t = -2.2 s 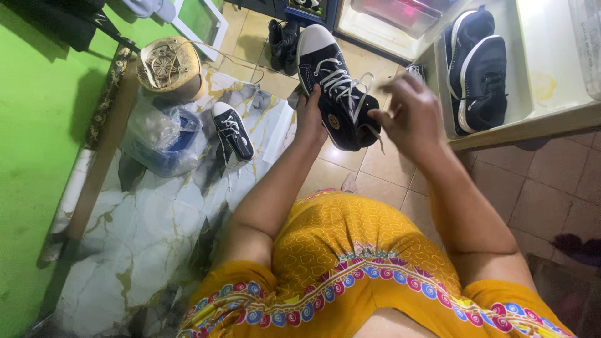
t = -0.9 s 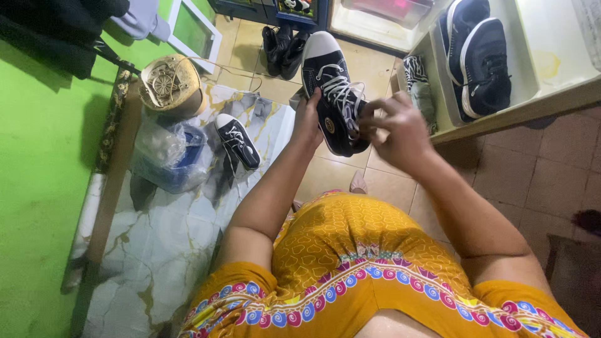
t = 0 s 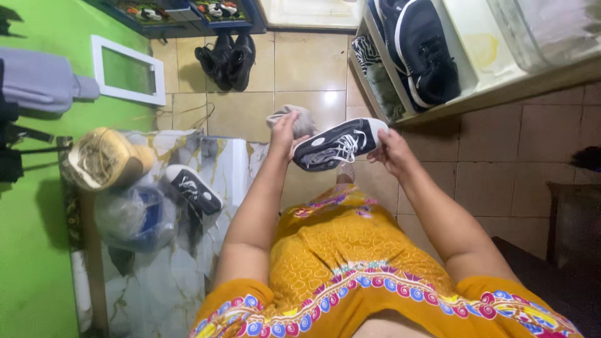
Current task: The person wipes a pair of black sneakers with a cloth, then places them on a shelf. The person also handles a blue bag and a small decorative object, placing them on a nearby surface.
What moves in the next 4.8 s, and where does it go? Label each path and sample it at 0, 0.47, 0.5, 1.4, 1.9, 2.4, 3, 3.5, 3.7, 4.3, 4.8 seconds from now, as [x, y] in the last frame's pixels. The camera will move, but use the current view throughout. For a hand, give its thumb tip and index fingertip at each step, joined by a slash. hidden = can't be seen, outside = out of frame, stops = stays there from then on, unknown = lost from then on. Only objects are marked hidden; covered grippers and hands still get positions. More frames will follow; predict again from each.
black canvas sneaker with white toe cap: [340, 145] [352, 92] [352, 90] [363, 67] [359, 54] stops
black canvas sneaker with white toe cap: [193, 190] [193, 190] [193, 190] [193, 190] [193, 190] [193, 190] [193, 190] [211, 174] [219, 171] [262, 142] [277, 136]
grey cloth: [293, 121] [296, 90] [298, 89] [311, 94] [314, 90] [295, 92] [246, 141] [264, 154] [271, 150] [292, 115] [318, 124]
left hand: [292, 114]/[297, 114] [301, 90]/[303, 88] [303, 89]/[305, 87] [312, 93]/[315, 92] [311, 90]/[316, 89] [289, 103]/[296, 96] [223, 182]/[218, 181] [227, 180]/[221, 180] [225, 178]/[219, 176] [256, 172]/[252, 167] [280, 160]/[292, 150]
right hand: [380, 130]/[372, 132] [376, 107]/[374, 109] [376, 106]/[374, 108] [375, 87]/[370, 89] [338, 85]/[339, 84] [304, 105]/[301, 95] [252, 152]/[247, 138] [270, 161]/[267, 151] [275, 153]/[272, 148] [276, 126]/[272, 121] [320, 118]/[316, 105]

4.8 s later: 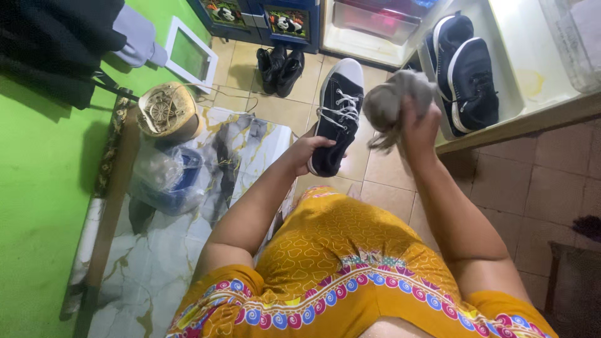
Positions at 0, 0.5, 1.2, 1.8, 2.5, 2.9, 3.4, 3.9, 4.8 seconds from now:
black canvas sneaker with white toe cap: [337, 116] [344, 127] [324, 108] [333, 105] [333, 94] [344, 98] [300, 90] [297, 103] [312, 90]
grey cloth: [396, 103] [379, 59] [334, 55] [376, 90] [350, 95] [359, 52] [324, 106] [315, 130] [366, 88]
left hand: [332, 142]/[344, 137] [331, 155]/[343, 133] [316, 107]/[329, 103] [324, 128]/[324, 139] [323, 114]/[331, 109] [333, 112]/[339, 108] [325, 100]/[333, 97] [320, 102]/[324, 99] [313, 118]/[307, 104]
right hand: [403, 96]/[399, 84] [388, 63]/[396, 38] [337, 65]/[329, 53] [376, 110]/[369, 85] [354, 126]/[353, 127] [359, 69]/[351, 57] [326, 121]/[325, 96] [324, 153]/[320, 127] [362, 90]/[367, 80]

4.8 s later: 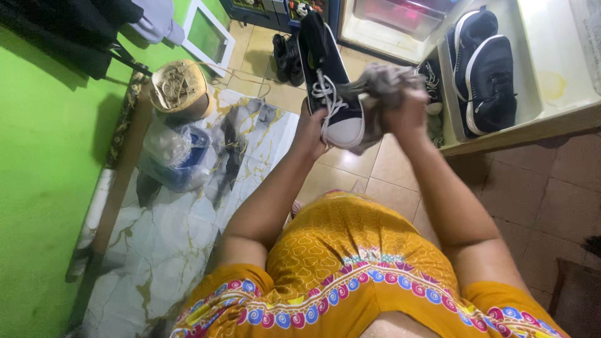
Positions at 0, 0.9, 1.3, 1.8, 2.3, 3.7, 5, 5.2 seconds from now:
black canvas sneaker with white toe cap: [329, 84] [353, 125] [352, 126] [342, 121] [316, 102] [301, 125] [250, 150] [257, 140]
grey cloth: [385, 86] [356, 113] [425, 55] [385, 96] [341, 137] [367, 101] [255, 144] [255, 144]
left hand: [327, 113]/[322, 98] [336, 137]/[345, 127] [336, 136]/[342, 119] [298, 102]/[324, 107] [312, 106]/[331, 107] [298, 117]/[294, 110] [243, 153]/[223, 144] [251, 138]/[226, 133]
right hand: [381, 88]/[387, 78] [367, 115]/[372, 90] [412, 62]/[416, 40] [399, 82]/[408, 66] [354, 140]/[354, 129] [369, 87]/[363, 75] [273, 128]/[262, 118] [292, 128]/[287, 122]

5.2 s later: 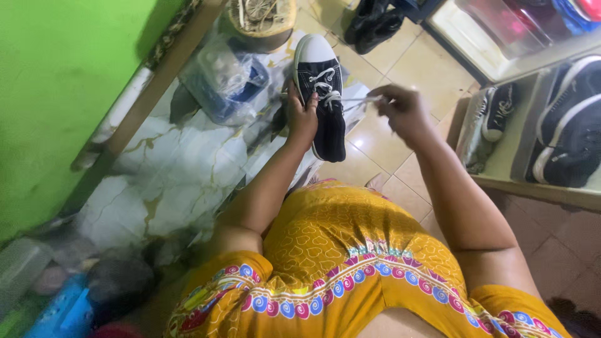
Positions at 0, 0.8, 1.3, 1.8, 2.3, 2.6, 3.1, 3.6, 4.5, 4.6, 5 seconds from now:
black canvas sneaker with white toe cap: [320, 98] [398, 107] [422, 124] [424, 117] [399, 112] [400, 122] [407, 118] [412, 115] [418, 115] [418, 116] [416, 124]
left hand: [315, 94]/[291, 76] [395, 93]/[382, 72] [420, 106]/[386, 87] [399, 119]/[400, 120] [386, 119]/[388, 106] [386, 125]/[390, 106] [393, 127]/[399, 103] [395, 125]/[404, 100] [399, 128]/[411, 98] [399, 128]/[413, 103] [399, 134]/[410, 117]
right hand: [372, 104]/[369, 95] [407, 134]/[412, 119] [428, 131]/[436, 119] [441, 129]/[449, 122] [494, 136]/[492, 135] [475, 110]/[476, 103] [444, 104]/[442, 100] [450, 119]/[448, 101] [445, 114]/[439, 92] [437, 119]/[427, 107] [425, 107]/[406, 96]

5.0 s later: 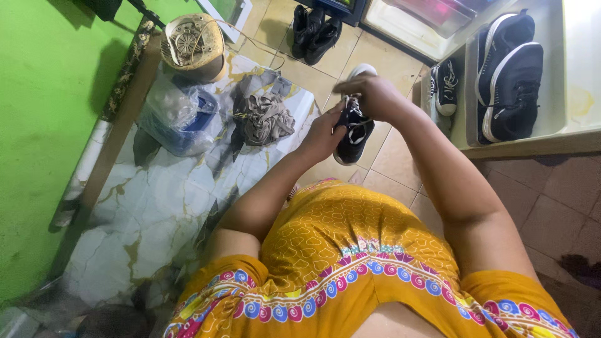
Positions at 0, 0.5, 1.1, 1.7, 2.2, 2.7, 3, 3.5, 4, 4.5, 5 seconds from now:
black canvas sneaker with white toe cap: [355, 115] [350, 123] [347, 108] [349, 107] [351, 109] [349, 105] [356, 100] [400, 129] [453, 140] [459, 126] [448, 118]
left hand: [343, 129]/[348, 110] [336, 128]/[342, 105] [334, 119]/[335, 102] [335, 118]/[341, 92] [338, 117]/[339, 109] [340, 113]/[341, 94] [356, 120]/[354, 113] [383, 120]/[378, 122] [443, 139]/[437, 131] [454, 131]/[447, 127] [424, 126]/[422, 125]
right hand: [358, 99]/[338, 93] [383, 84]/[373, 87] [356, 114]/[351, 110] [360, 125]/[352, 123] [352, 127]/[353, 123] [357, 134]/[375, 102] [358, 143]/[369, 121] [409, 164]/[415, 150] [469, 175]/[485, 171] [480, 151]/[479, 149] [449, 143]/[450, 140]

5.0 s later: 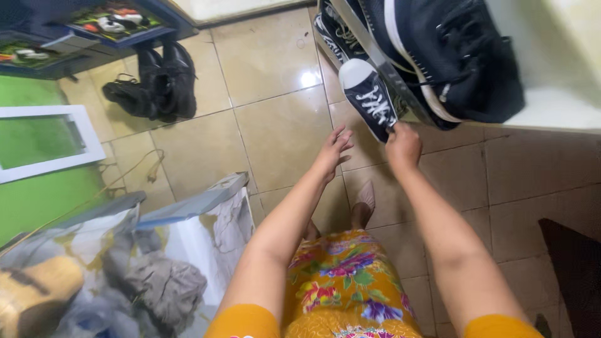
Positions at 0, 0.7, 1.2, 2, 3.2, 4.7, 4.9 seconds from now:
black canvas sneaker with white toe cap: [369, 100] [364, 92] [379, 90] stops
grey cloth: [164, 289] [164, 289] [164, 289] [164, 289] [176, 301] [165, 321] [171, 323]
cream appliance base with cord: [36, 296] [36, 296] [36, 296] [36, 296] [36, 296] outside outside
left hand: [346, 137]/[344, 126] [351, 97]/[346, 77] [352, 102]/[349, 84] [287, 249]/[282, 223] outside/[121, 328] outside outside
right hand: [395, 133]/[393, 127] [379, 107]/[387, 103] [364, 121]/[372, 97] [319, 270]/[302, 240] [194, 309]/[171, 300] [164, 329]/[149, 327] [167, 331]/[153, 327]

